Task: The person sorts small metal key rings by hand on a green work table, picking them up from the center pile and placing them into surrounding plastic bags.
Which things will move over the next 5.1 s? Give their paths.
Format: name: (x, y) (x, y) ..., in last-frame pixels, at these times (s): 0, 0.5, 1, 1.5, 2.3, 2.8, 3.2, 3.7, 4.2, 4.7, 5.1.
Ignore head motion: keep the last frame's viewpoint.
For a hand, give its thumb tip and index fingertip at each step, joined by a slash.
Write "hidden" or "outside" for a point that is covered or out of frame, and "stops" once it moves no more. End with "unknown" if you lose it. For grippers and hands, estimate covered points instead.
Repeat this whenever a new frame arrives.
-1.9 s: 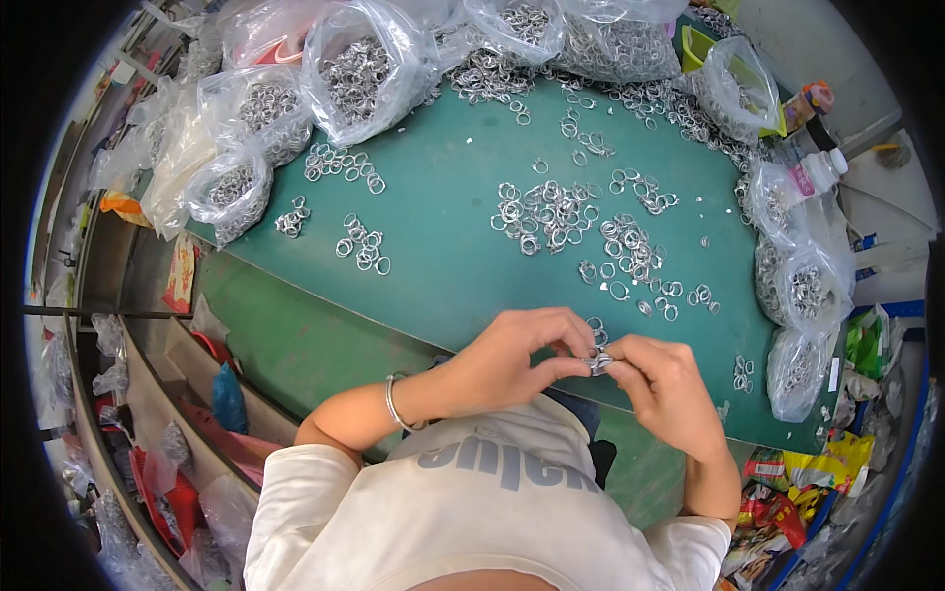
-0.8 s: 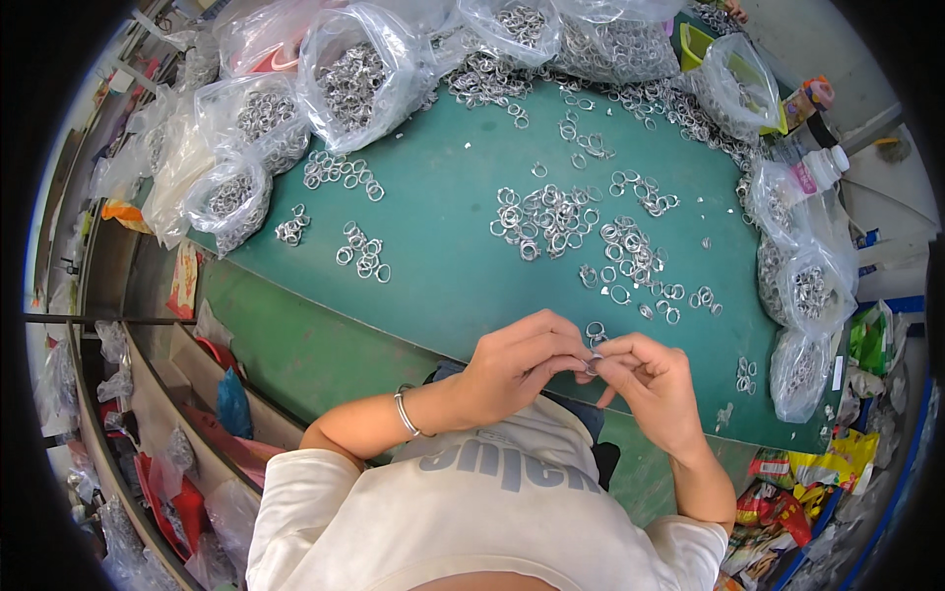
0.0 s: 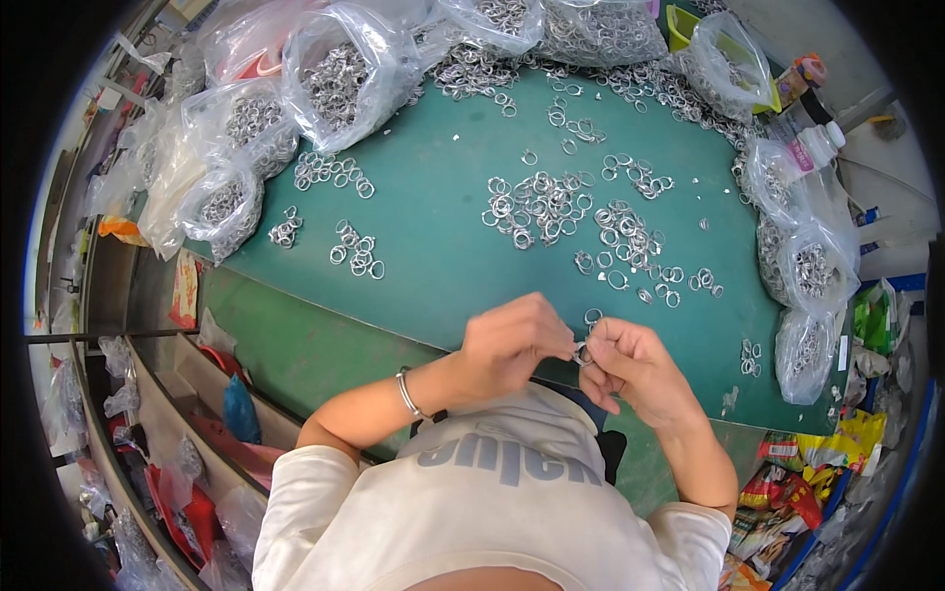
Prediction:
bunch of silver rings: (580, 352) (567, 368) (590, 381) (581, 381) (588, 316) (579, 297) (586, 302) (610, 299) (615, 276) (596, 265) (597, 266)
silver ring: hidden hidden hidden hidden (636, 328) (633, 321) (657, 337) (719, 309) (693, 227) (739, 292) hidden
left hand: (555, 342)/(565, 344) (567, 354)/(572, 353) (574, 370)/(579, 376) (575, 360)/(577, 361) (581, 301)/(597, 301) (577, 309)/(589, 284) (584, 313)/(597, 289) (609, 313)/(622, 289) (613, 288)/(626, 263) (597, 274)/(605, 252) (596, 278)/(606, 256)
right hand: (589, 338)/(588, 361) (582, 360)/(588, 372) (600, 354)/(598, 396) (594, 348)/(591, 390) (643, 331)/(621, 346) (643, 339)/(654, 331) (650, 347)/(664, 323) (711, 312)/(723, 296) (692, 233)/(696, 217) (739, 293)/(728, 282) (816, 284)/(828, 268)

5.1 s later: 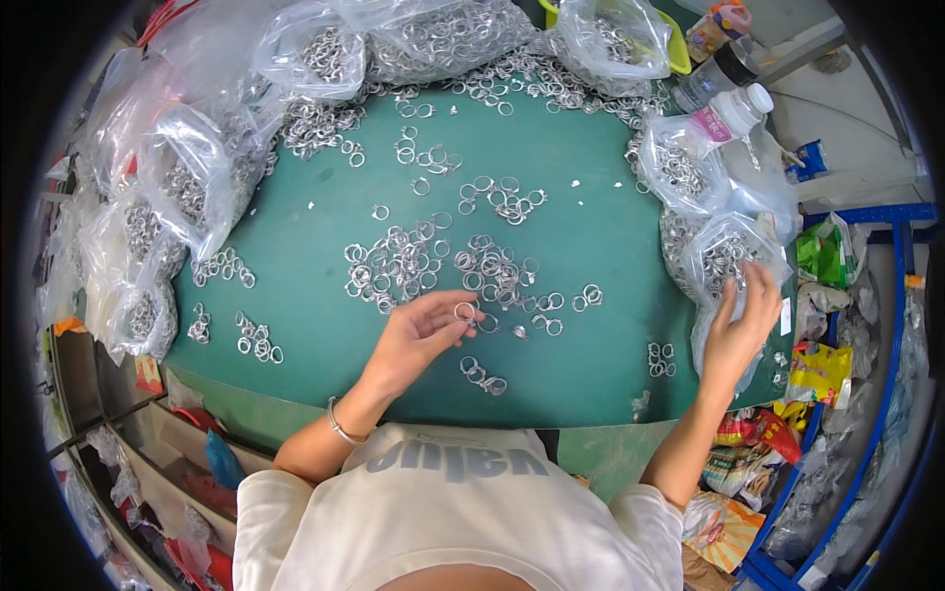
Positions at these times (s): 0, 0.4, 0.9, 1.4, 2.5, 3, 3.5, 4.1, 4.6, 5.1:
bunch of silver rings: (465, 312) (473, 323) (467, 334) (487, 351) hidden (407, 386) hidden hidden hidden (380, 343)
silver ring: (539, 321) (549, 322) (552, 340) hidden hidden hidden hidden hidden hidden hidden
left hand: (464, 327)/(475, 297) (470, 337)/(482, 309) (464, 344)/(476, 316) (476, 348)/(500, 341) (437, 395)/(447, 350) (406, 354)/(433, 362) (386, 306)/(381, 294) (386, 323)/(383, 312) (389, 330)/(387, 312) (394, 342)/(387, 325)
right hand: (734, 282)/(748, 264) (547, 331)/(556, 313) (526, 349)/(526, 322) (777, 278)/(787, 267) (460, 385)/(462, 352) (411, 388)/(410, 370) (461, 305)/(462, 296) (424, 288)/(423, 277) (424, 263)/(423, 250) (465, 291)/(455, 284)

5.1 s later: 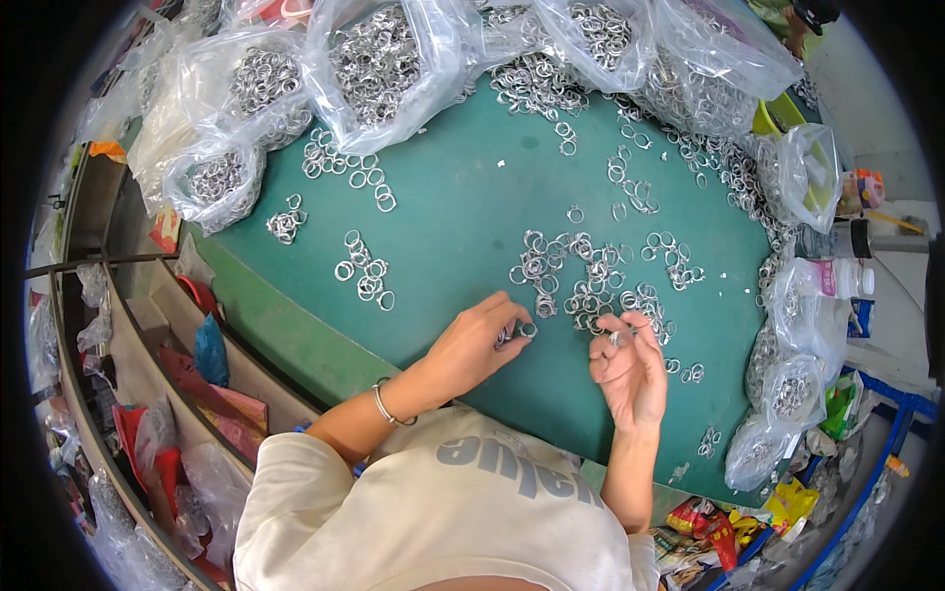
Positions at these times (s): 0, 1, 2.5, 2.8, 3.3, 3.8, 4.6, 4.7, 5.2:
silver ring: (617, 337) hidden (590, 374) (569, 376) (560, 328) hidden hidden hidden hidden
silver ring: hidden hidden hidden hidden hidden hidden (597, 327) (604, 345) (605, 363)
left hand: (523, 339)/(526, 320) (577, 341)/(576, 315) (571, 391)/(578, 379) (547, 394)/(564, 383) (507, 331)/(520, 313) (533, 330)/(546, 308) (522, 314)/(523, 294) (523, 310)/(526, 294) (517, 334)/(525, 320)
right hand: (633, 331)/(627, 320) (639, 320)/(630, 311) (594, 372)/(588, 362) (578, 375)/(576, 363) (558, 343)/(567, 338) (596, 306)/(601, 296) (605, 329)/(604, 330) (612, 339)/(608, 343) (591, 364)/(590, 350)

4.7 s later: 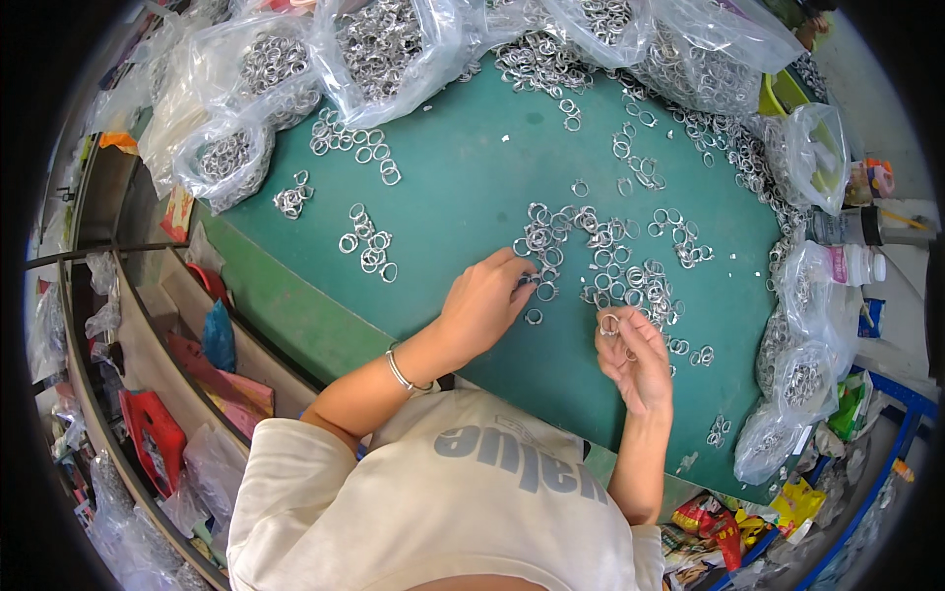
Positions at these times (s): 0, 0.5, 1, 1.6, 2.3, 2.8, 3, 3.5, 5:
bunch of silver rings: hidden (516, 308) (507, 297) (509, 298) (488, 299) (513, 318) (503, 320) (515, 331) (505, 321)
silver ring: (608, 324) (609, 344) (709, 431) (715, 421) hidden hidden hidden hidden hidden
silver ring: hidden hidden hidden hidden (557, 280) (539, 305) (545, 310) (559, 319) hidden
left hand: (526, 288)/(529, 271) (520, 312)/(528, 298) (514, 309)/(526, 286) (518, 305)/(524, 288) (512, 301)/(524, 281) (533, 321)/(544, 293) (534, 327)/(545, 295) (547, 312)/(556, 316) (525, 284)/(538, 295)
right hand: (616, 318)/(612, 322) (595, 344)/(594, 330) (699, 435)/(707, 417) (712, 426)/(723, 421) (562, 281)/(573, 283) (542, 316)/(549, 313) (561, 315)/(556, 313) (567, 326)/(563, 325) (569, 281)/(579, 269)

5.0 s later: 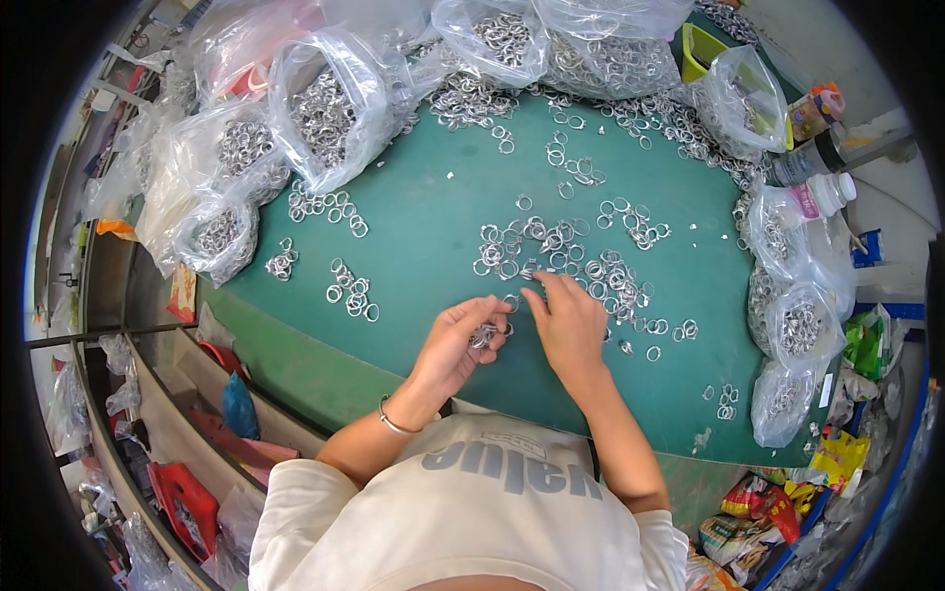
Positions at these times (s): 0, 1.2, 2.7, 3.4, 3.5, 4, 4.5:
bunch of silver rings: (483, 337) (597, 359) (627, 338) (670, 363) (654, 354) (472, 348) (661, 275)
silver ring: hidden (688, 398) (692, 410) (687, 422) (677, 413) (663, 405) (648, 396)
left hand: (493, 299)/(509, 308) (593, 331)/(623, 320) (635, 312)/(646, 315) (669, 325)/(692, 339) (650, 319)/(677, 332) (463, 325)/(479, 315) (672, 248)/(683, 253)
right hand: (536, 289)/(543, 276) (723, 375)/(709, 371) (723, 380)/(717, 380) (717, 398)/(714, 392) (705, 389)/(702, 386) (670, 356)/(668, 362) (664, 363)/(660, 363)

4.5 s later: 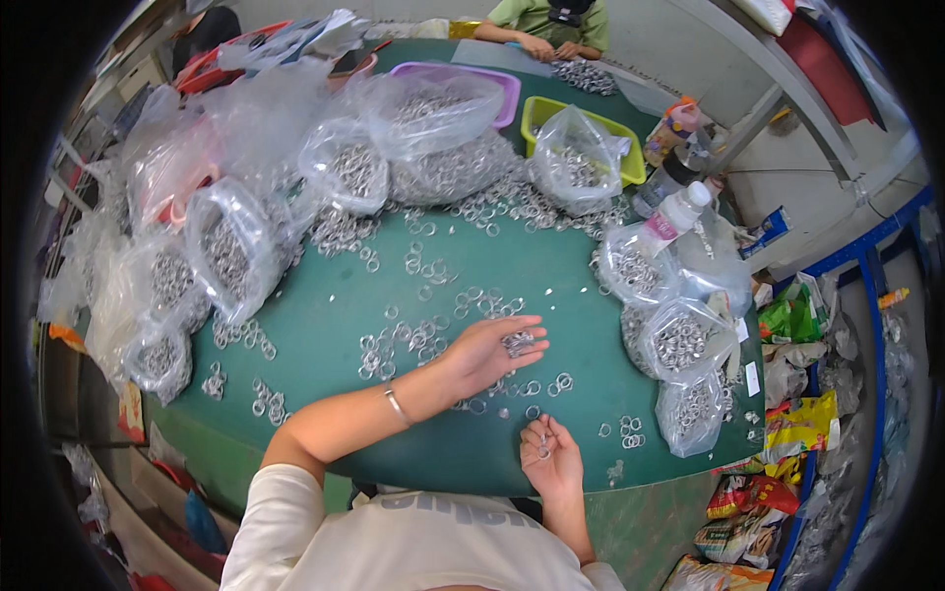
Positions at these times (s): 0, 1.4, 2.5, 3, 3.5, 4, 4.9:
bunch of silver rings: (517, 344) (486, 416) (429, 423) (433, 413) (438, 428) hidden hidden
silver ring: hidden hidden hidden hidden (537, 399) (563, 332) hidden
left hand: (520, 319)/(535, 320) (476, 391)/(508, 391) (430, 404)/(446, 391) (424, 404)/(446, 393) (442, 416)/(460, 414) (459, 420)/(471, 418) (460, 405)/(474, 403)
right hand: (552, 418)/(547, 419) (523, 403)/(489, 391) (503, 421)/(508, 395) (527, 378)/(525, 359) (529, 399)/(531, 381) (564, 335)/(573, 316) (517, 388)/(519, 383)

